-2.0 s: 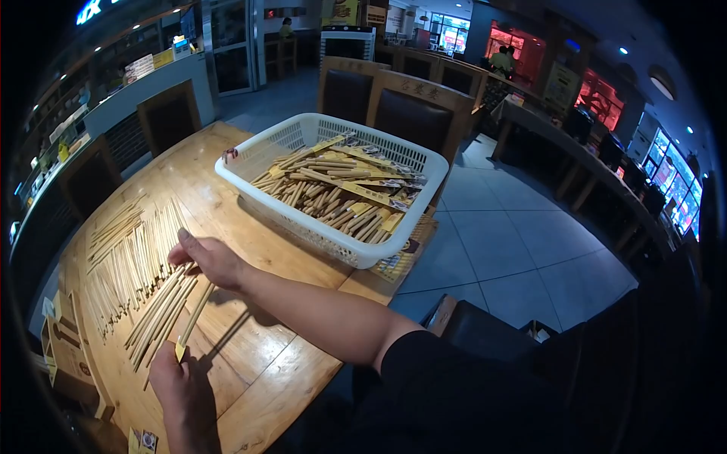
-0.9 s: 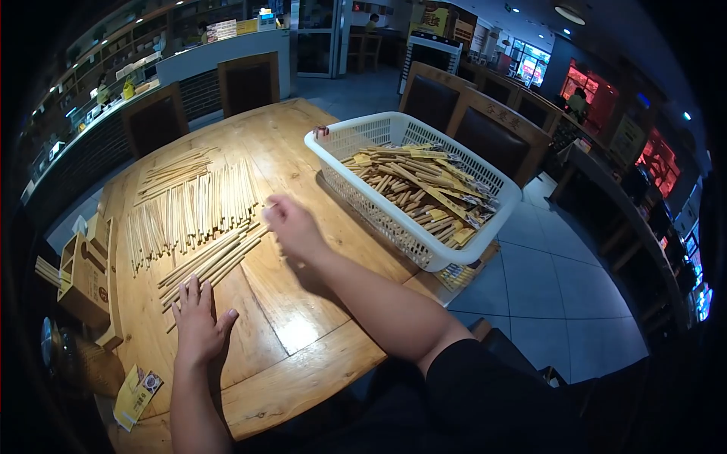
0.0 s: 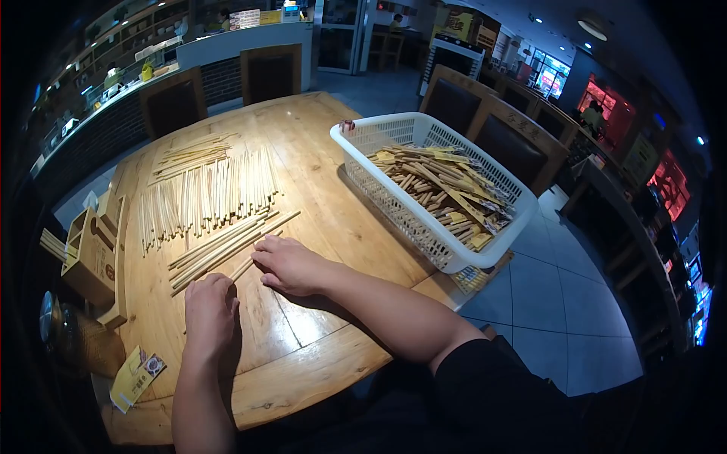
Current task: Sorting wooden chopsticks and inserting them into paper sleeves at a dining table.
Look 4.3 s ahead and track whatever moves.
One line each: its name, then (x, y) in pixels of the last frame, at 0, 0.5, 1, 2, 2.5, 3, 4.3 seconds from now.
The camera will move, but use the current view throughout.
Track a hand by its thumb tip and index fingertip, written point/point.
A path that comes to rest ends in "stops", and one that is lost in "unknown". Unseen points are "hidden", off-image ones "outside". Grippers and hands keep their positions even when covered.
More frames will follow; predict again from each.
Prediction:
pair of wooden chopsticks: (240, 272) (250, 290) (219, 229) (217, 268) (220, 269) (223, 301) (296, 210)
left hand: (240, 301)/(229, 282) (237, 303)/(233, 303) (167, 259)/(151, 242) (170, 254)/(185, 256) (170, 259)/(181, 266) (190, 271)/(203, 271) (185, 370)/(183, 366)
right hand: (262, 282)/(259, 260) (265, 281)/(262, 267) (270, 251)/(280, 255) (266, 261)/(262, 262) (285, 246)/(251, 225) (252, 244)/(246, 259) (269, 216)/(288, 234)

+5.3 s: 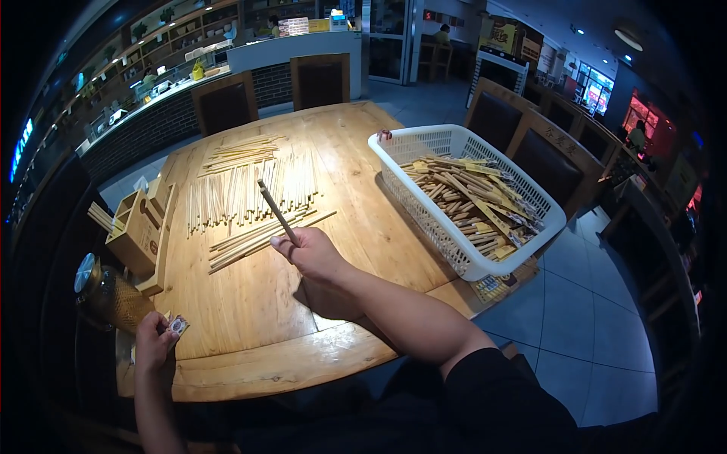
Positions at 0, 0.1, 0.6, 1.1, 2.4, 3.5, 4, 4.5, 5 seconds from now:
pair of wooden chopsticks: (284, 225) (284, 224) (282, 225) (284, 228) (303, 225) (300, 244) (297, 240) (327, 215) (337, 208)
yellow paper chopstick sleeve: (166, 333) (167, 331) (158, 316) (236, 240) (279, 262) (265, 281) (262, 280) (270, 262) (261, 263)
left hand: (174, 337)/(164, 330) (173, 336)/(163, 330) (160, 315)/(161, 315) (210, 225)/(217, 229) (299, 276)/(294, 251) (299, 280)/(296, 264) (297, 278)/(294, 262) (283, 270)/(278, 255) (284, 262)/(278, 249)
right hand: (274, 240)/(289, 258) (273, 241)/(289, 258) (272, 242)/(286, 258) (269, 256)/(273, 258) (295, 259)/(297, 257) (299, 266)/(304, 269) (294, 265)/(302, 268) (314, 206)/(319, 228) (325, 187)/(322, 210)

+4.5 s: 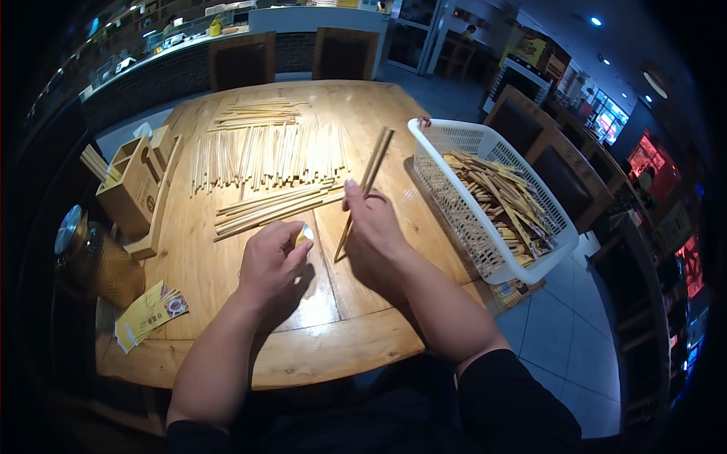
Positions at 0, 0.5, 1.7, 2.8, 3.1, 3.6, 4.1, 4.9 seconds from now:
pair of wooden chopsticks: (363, 193) (381, 187) (356, 206) (316, 238) (303, 256) (351, 142) hidden hidden
yellow paper chopstick sleeve: (300, 237) (296, 236) (301, 250) (261, 257) (261, 265) (324, 112) hidden hidden
pair of wooden chopsticks: hidden hidden hidden hidden (288, 212) (288, 212) (288, 212) (280, 229)
left hand: (307, 246)/(302, 228) (310, 238)/(305, 222) (305, 252)/(302, 268) (283, 253)/(279, 248) (296, 263)/(288, 256) (273, 230)/(261, 191) (291, 257)/(271, 226) (289, 262)/(275, 250)
right hand: (353, 181)/(350, 206) (373, 163)/(362, 187) (385, 161)/(364, 172) (387, 162)/(340, 181) (327, 204)/(304, 226) (383, 167)/(378, 181) (356, 189)/(358, 176) (361, 207)/(357, 200)

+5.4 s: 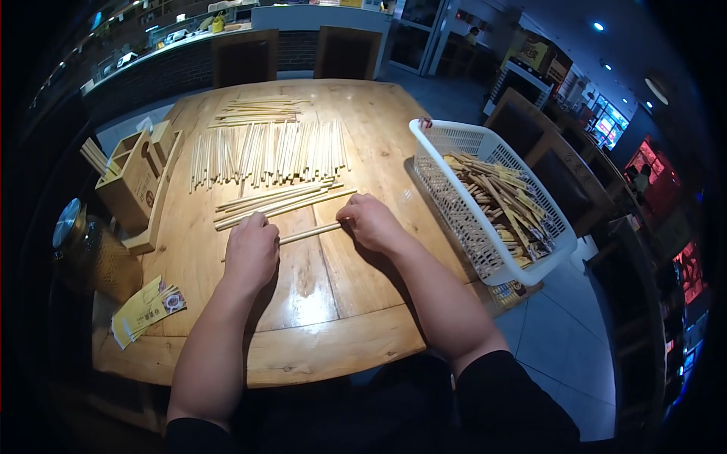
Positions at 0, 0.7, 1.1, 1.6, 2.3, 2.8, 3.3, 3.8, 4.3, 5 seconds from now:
pair of wooden chopsticks: (302, 236) (307, 195) (360, 175) (336, 220) (351, 209) (338, 209) (350, 212) stops
yellow paper chopstick sleeve: (150, 313) (150, 313) (150, 313) (150, 313) (150, 313) (150, 313) (151, 307) (146, 297) (145, 307) (147, 310)
left hand: (274, 240)/(273, 238) (293, 235)/(285, 241) (326, 251)/(331, 254) (321, 273)/(329, 270) (303, 259)/(301, 248) (234, 322)/(229, 319) (169, 307)/(159, 295) (158, 292)/(154, 287) (151, 285)/(149, 288) (167, 300)/(158, 297)
right hand: (353, 222)/(342, 220) (349, 188)/(360, 175) (326, 208)/(325, 212) (311, 241)/(323, 239) (327, 209)/(333, 216) (331, 194)/(341, 209) (316, 209)/(322, 211) (315, 206)/(320, 206) (317, 205)/(324, 206) (323, 206)/(331, 210)

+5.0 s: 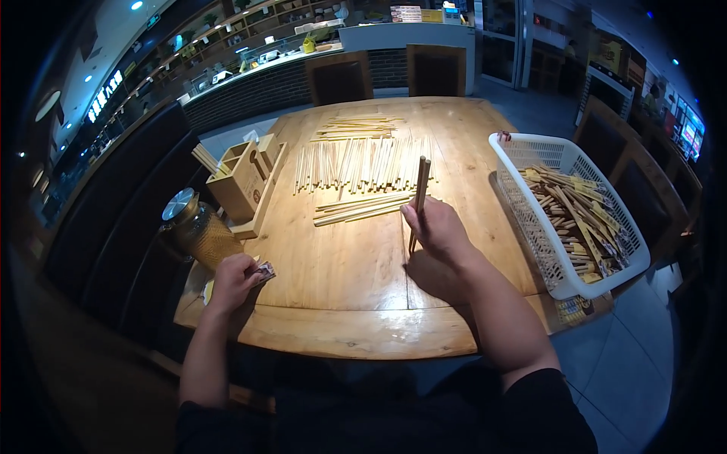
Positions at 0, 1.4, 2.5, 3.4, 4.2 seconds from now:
pair of wooden chopsticks: (418, 207) (411, 209) (418, 218) (464, 194) (443, 198)
yellow paper chopstick sleeve: (241, 281) (366, 212) (383, 245) (375, 228) (376, 239)
left hand: (260, 276)/(253, 273) (330, 197)/(327, 196) (403, 253)/(404, 234) (384, 236)/(381, 222) (387, 244)/(383, 229)
right hand: (404, 209)/(412, 213) (393, 229)/(398, 238) (406, 237)/(412, 246) (470, 168)/(451, 186) (442, 178)/(425, 201)

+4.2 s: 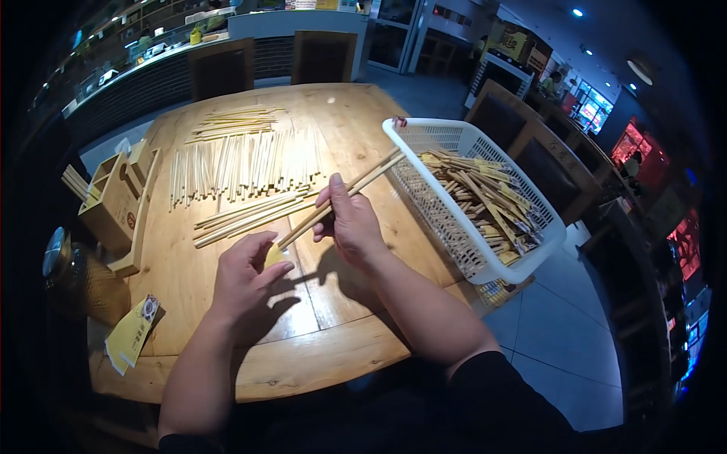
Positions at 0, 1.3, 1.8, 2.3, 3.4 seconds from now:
pair of wooden chopsticks: (342, 197) (276, 251) (287, 168) hidden hidden
yellow paper chopstick sleeve: (270, 257) (240, 279) (260, 154) hidden hidden
left hand: (284, 259)/(275, 241) (271, 267)/(256, 268) (248, 243)/(243, 202) (251, 249)/(237, 218) (279, 256)/(271, 227)
right hand: (339, 176)/(321, 203) (308, 197)/(311, 221) (334, 185)/(331, 201) (389, 155)/(379, 155) (438, 438)/(433, 445)

